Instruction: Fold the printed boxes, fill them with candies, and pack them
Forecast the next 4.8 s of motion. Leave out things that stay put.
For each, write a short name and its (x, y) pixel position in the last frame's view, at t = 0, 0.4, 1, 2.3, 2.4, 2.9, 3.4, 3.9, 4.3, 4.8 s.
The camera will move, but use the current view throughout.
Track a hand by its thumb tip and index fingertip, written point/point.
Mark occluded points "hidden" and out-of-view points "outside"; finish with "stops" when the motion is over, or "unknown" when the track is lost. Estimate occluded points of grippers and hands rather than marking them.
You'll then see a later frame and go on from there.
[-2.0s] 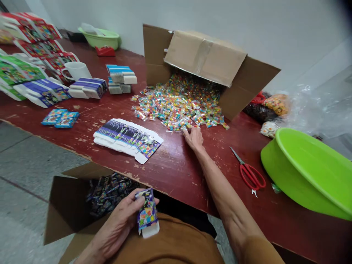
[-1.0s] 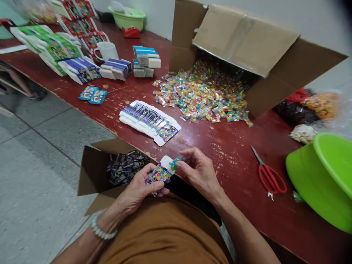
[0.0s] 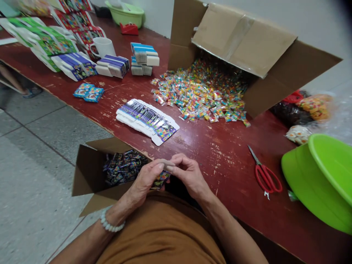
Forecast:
purple printed candy box: (161, 177) (158, 179) (157, 182) (153, 181) (155, 182) (155, 182) (154, 184) (154, 184) (152, 178) (148, 174)
left hand: (167, 164)/(170, 171) (165, 159)/(172, 164) (160, 156)/(170, 174) (156, 159)/(165, 170) (155, 159)/(167, 171) (153, 157)/(169, 172) (156, 158)/(167, 176) (153, 157)/(166, 162) (152, 159)/(161, 161) (144, 152)/(156, 150)
right hand: (167, 169)/(168, 167) (166, 171)/(166, 170) (162, 170)/(160, 170) (153, 175)/(153, 171) (154, 171)/(156, 168) (158, 163)/(157, 165) (161, 168)/(156, 168) (161, 167)/(163, 173) (146, 201)/(151, 159) (142, 190)/(147, 152)

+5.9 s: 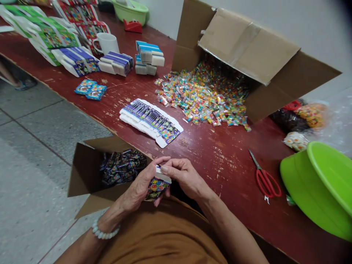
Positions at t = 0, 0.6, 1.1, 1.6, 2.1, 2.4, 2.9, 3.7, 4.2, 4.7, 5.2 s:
purple printed candy box: (158, 185) (153, 180) (150, 182) (152, 183) (155, 185) (153, 185) (148, 176) hidden hidden hidden hidden
purple printed candy box: (170, 133) (170, 133) (170, 133) (170, 133) (170, 133) (170, 133) (170, 133) (176, 133) (179, 164) (164, 157) (185, 184)
left hand: (155, 164)/(168, 158) (151, 158)/(163, 154) (152, 158)/(160, 152) (153, 157)/(163, 154) (153, 158)/(167, 153) (156, 161)/(166, 153) (149, 151)/(153, 149) (148, 145)/(142, 132) (178, 153)/(191, 170) (174, 156)/(176, 163) (200, 198)/(198, 199)
right hand: (161, 168)/(162, 179) (159, 170)/(165, 164) (157, 170)/(159, 171) (158, 171)/(158, 171) (161, 167)/(161, 171) (156, 179)/(155, 173) (142, 195)/(142, 157) (187, 126)/(188, 129) (194, 147)/(192, 145) (205, 142)/(206, 138) (196, 168)/(191, 162)

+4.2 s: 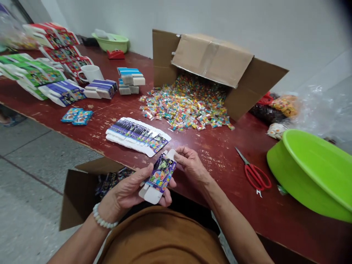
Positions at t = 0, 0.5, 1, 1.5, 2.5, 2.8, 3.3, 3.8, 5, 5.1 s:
purple printed candy box: (161, 175) (150, 170) (167, 193) (174, 191) (167, 197) (163, 181) (166, 178) (166, 185) (158, 184) (158, 184)
left hand: (156, 165)/(172, 178) (157, 168)/(162, 174) (181, 204)/(182, 206) (188, 202)/(184, 203) (181, 212)/(182, 201) (179, 190)/(174, 191) (168, 180)/(154, 161) (167, 173)/(163, 172) (159, 166)/(170, 173) (158, 167)/(169, 169)
right hand: (174, 155)/(174, 154) (187, 149)/(189, 144) (173, 175)/(170, 170) (181, 192)/(185, 170) (170, 193)/(175, 191) (169, 180)/(170, 171) (169, 172)/(172, 158) (169, 169)/(171, 165) (164, 166)/(164, 168) (164, 167)/(164, 169)

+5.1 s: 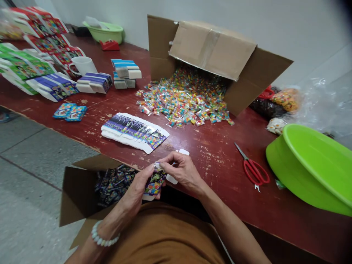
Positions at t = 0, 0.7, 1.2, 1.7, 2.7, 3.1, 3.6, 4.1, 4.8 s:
purple printed candy box: (155, 182) (151, 184) (131, 202) (116, 207) (144, 192) (144, 196) (143, 194) (115, 183) hidden
purple printed candy box: (177, 165) (177, 165) (177, 165) (177, 165) (177, 165) (177, 165) (177, 165) (177, 165) (169, 171)
left hand: (155, 164)/(167, 166) (152, 163)/(161, 159) (137, 192)/(137, 185) (118, 205)/(116, 202) (147, 173)/(152, 165) (143, 170)/(155, 164) (141, 165)/(158, 164) (112, 162)/(117, 154) (162, 174)/(161, 164)
right hand: (161, 164)/(161, 166) (156, 173)/(156, 175) (173, 129)/(174, 119) (179, 138)/(176, 136) (155, 172)/(155, 161) (150, 180)/(145, 186) (150, 177)/(149, 183) (157, 178)/(162, 156) (180, 160)/(186, 157)

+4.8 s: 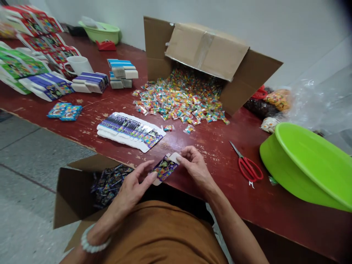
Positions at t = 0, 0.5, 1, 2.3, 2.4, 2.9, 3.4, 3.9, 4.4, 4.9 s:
purple printed candy box: (165, 168) (157, 192) (154, 189) (162, 178) (161, 178) (156, 175) (166, 172) (160, 172) (162, 184) (159, 187)
left hand: (159, 172)/(157, 162) (166, 198)/(171, 189) (164, 201)/(167, 195) (171, 183)/(168, 184) (170, 180)/(165, 184) (159, 177)/(156, 183) (161, 177)/(162, 179) (167, 174)/(162, 167) (160, 171)/(155, 167) (158, 164)/(165, 170)
right hand: (176, 157)/(182, 155) (164, 166)/(165, 155) (160, 189)/(161, 187) (163, 171)/(159, 174) (163, 170)/(159, 175) (161, 177)/(165, 168) (157, 182)/(154, 177) (164, 166)/(162, 164) (164, 165)/(164, 167) (162, 169)/(161, 170)

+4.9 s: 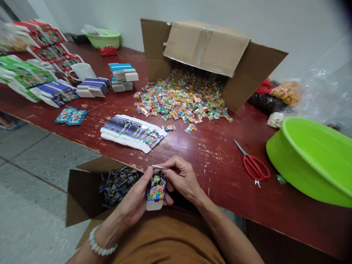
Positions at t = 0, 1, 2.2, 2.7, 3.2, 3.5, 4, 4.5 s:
purple printed candy box: (157, 188) (155, 188) (143, 185) (144, 186) (147, 192) (149, 191) (141, 192) hidden
left hand: (157, 165)/(165, 170) (161, 176)/(162, 168) (142, 166)/(154, 168) (147, 167)/(155, 161) (147, 162)/(160, 161) (146, 162)/(163, 159) (143, 168)/(151, 158) unknown
right hand: (161, 170)/(161, 171) (175, 145)/(171, 144) (153, 169)/(156, 176) (156, 166)/(157, 155) (154, 177)/(152, 179) (151, 176)/(155, 175) (148, 177)/(147, 173) (154, 142)/(163, 133)

